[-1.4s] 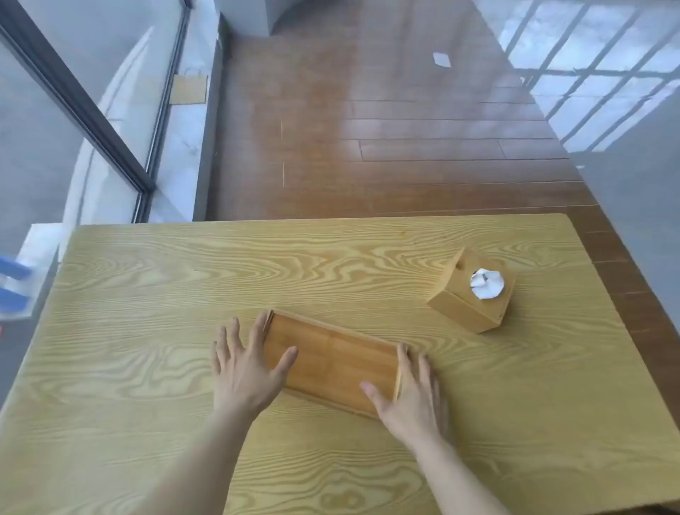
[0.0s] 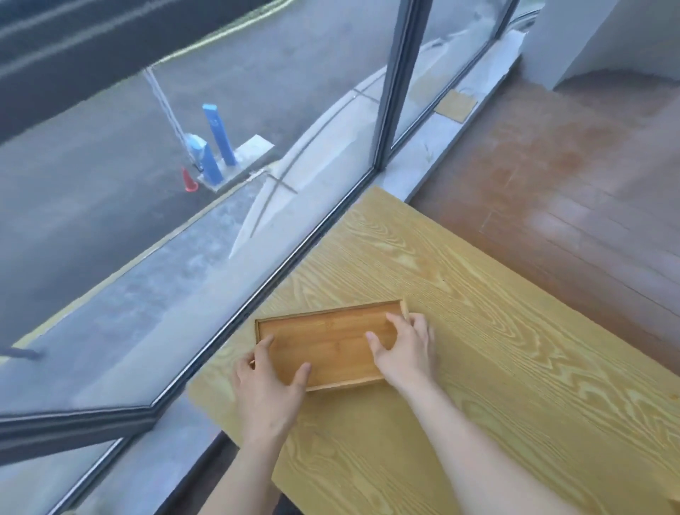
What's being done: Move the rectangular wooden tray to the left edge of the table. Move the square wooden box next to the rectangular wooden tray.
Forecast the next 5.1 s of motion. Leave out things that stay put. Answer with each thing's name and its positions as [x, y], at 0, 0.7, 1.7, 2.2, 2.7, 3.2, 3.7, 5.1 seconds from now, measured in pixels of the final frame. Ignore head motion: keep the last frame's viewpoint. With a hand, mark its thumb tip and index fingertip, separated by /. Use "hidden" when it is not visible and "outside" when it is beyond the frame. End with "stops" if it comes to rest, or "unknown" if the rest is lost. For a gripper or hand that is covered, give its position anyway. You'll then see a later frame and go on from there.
rectangular wooden tray: [333, 346] [304, 318] [311, 299] [310, 298] [331, 288] stops
left hand: [306, 364]/[269, 335] [304, 360]/[268, 338] [312, 350]/[295, 310] [316, 346]/[295, 305] [389, 329]/[374, 273] [576, 422]/[565, 341] outside outside
right hand: [370, 332]/[388, 314] [311, 280]/[324, 256] [320, 332]/[327, 294] [323, 333]/[342, 291] [420, 346]/[456, 311] [622, 459]/[654, 415] outside outside

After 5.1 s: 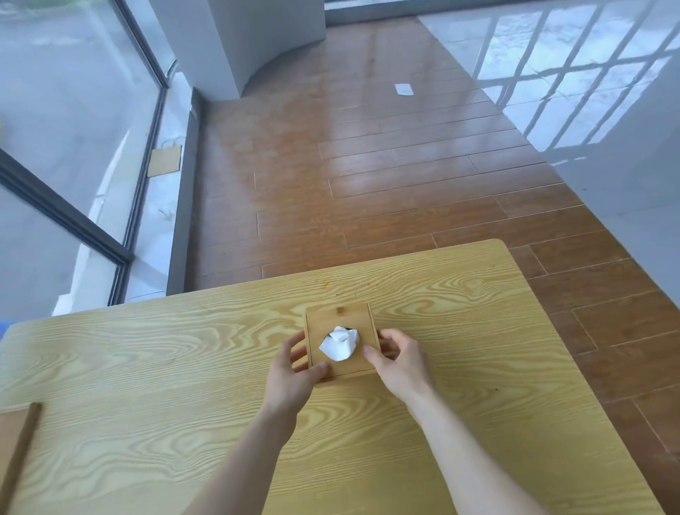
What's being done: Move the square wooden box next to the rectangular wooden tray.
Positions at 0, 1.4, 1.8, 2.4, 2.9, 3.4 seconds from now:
square wooden tissue box: [341, 343] [23, 358] [26, 352] [19, 333] stops
left hand: [327, 369]/[308, 333] outside outside outside outside outside
right hand: [364, 348]/[375, 335] [10, 368]/[26, 350] [20, 364]/[37, 351] [15, 342]/[31, 337] stops

